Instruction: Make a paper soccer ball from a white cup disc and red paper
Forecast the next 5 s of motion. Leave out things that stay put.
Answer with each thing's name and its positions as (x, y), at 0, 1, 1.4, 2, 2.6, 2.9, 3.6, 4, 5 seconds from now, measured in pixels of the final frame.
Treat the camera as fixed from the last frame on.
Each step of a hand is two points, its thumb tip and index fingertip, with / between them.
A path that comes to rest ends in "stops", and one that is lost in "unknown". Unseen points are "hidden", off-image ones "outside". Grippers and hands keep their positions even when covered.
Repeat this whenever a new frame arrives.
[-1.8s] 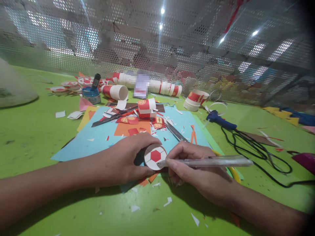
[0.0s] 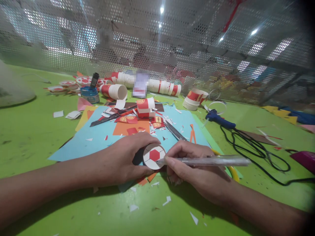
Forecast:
left hand: (156, 169)/(160, 152) (155, 170)/(159, 150) (156, 170)/(159, 150) (155, 170)/(160, 150) (155, 170)/(160, 150) (154, 170)/(160, 149) (153, 170)/(162, 149) (151, 170)/(162, 151) (159, 171)/(166, 145)
right hand: (164, 159)/(167, 165) (165, 163)/(169, 170) (166, 162)/(168, 168) (166, 163)/(169, 170) (166, 164)/(168, 171) (166, 166)/(168, 172) (166, 164)/(168, 170) (165, 167)/(168, 172) (166, 159)/(171, 148)

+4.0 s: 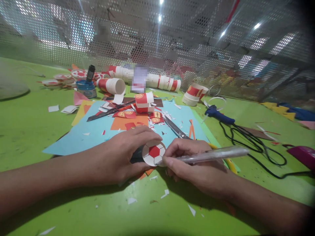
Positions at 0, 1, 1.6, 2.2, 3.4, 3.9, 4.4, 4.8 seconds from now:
white paper disc with red hexagon: (154, 153) (158, 149) (158, 152) (158, 155) (150, 146) stops
silver pen: (203, 157) (207, 157) (213, 152) (215, 163) (209, 142) (199, 147) (197, 154) (197, 155)
left hand: (149, 165)/(161, 145) (157, 165)/(165, 139) (162, 168)/(166, 147) unknown
right hand: (164, 161)/(167, 166) (165, 153)/(170, 142) (168, 149)/(174, 141) (168, 151)/(173, 148) (180, 134)/(169, 147) (164, 147)/(166, 155) (164, 149)/(163, 157) (163, 150)/(163, 158)

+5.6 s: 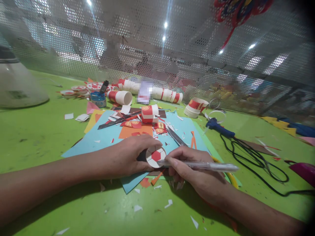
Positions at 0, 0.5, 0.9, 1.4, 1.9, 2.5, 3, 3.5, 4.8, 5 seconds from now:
silver pen: (198, 166) (198, 166) (198, 165) (199, 165) (198, 165) (199, 165) (198, 165) (198, 166) (201, 167) (220, 157)
right hand: (168, 159)/(167, 166) (169, 161)/(167, 167) (168, 160)/(167, 166) (169, 160)/(167, 168) (168, 160)/(166, 167) (168, 160)/(167, 169) (168, 161)/(167, 169) (168, 163)/(167, 172) (170, 164)/(170, 172) (185, 143)/(180, 153)

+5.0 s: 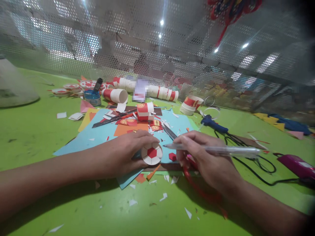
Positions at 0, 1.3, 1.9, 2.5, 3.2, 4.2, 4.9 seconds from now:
white paper disc with red hexagon: (152, 154) (150, 157) (150, 158) (147, 143) (126, 108) (107, 95) (118, 106)
silver pen: (211, 149) (192, 130) hidden hidden hidden hidden hidden
left hand: (153, 162)/(160, 148) (154, 171)/(153, 150) (156, 172)/(156, 151) (153, 153)/(153, 136) (133, 115)/(131, 104) (117, 100)/(109, 92) (127, 112)/(123, 104)
right hand: (178, 138)/(174, 147) (185, 123)/(186, 117) unknown

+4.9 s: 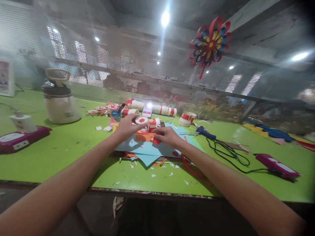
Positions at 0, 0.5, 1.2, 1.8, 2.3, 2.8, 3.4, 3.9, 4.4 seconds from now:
white paper disc with red hexagon: (141, 121) (157, 143) (157, 147) stops
red paper piece: (156, 140) (167, 139) (166, 141) (161, 136) (162, 138) (158, 136) (142, 125) (134, 122) (133, 128)
left hand: (147, 124)/(142, 119) (158, 150)/(161, 139) (165, 142)/(162, 143) (162, 140)/(157, 139) (163, 139)/(160, 141) (158, 135)/(157, 140) (143, 126)/(142, 125) (138, 118)/(137, 119) (138, 121)/(138, 123)
right hand: (153, 135)/(151, 133) (169, 139)/(162, 130) (167, 141)/(161, 136) (168, 134)/(166, 137) (163, 142)/(168, 147) (170, 127)/(173, 135) (171, 130)/(171, 130) (169, 134)/(169, 133) (169, 134)/(169, 134)

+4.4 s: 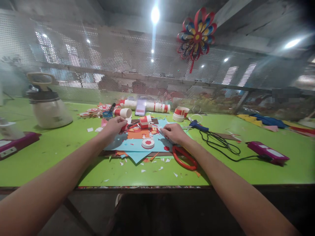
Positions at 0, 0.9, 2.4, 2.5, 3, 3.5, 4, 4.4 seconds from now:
left hand: (128, 120)/(129, 121) (135, 127)/(134, 125) (135, 124)/(133, 122) (138, 127)/(138, 124) (127, 115)/(125, 112) (117, 117)/(116, 114) (132, 123)/(131, 119) (134, 123)/(134, 119)
right hand: (160, 130)/(161, 130) (160, 129)/(161, 131) (162, 128)/(163, 129) (161, 128)/(163, 130) (162, 128)/(165, 134) stops

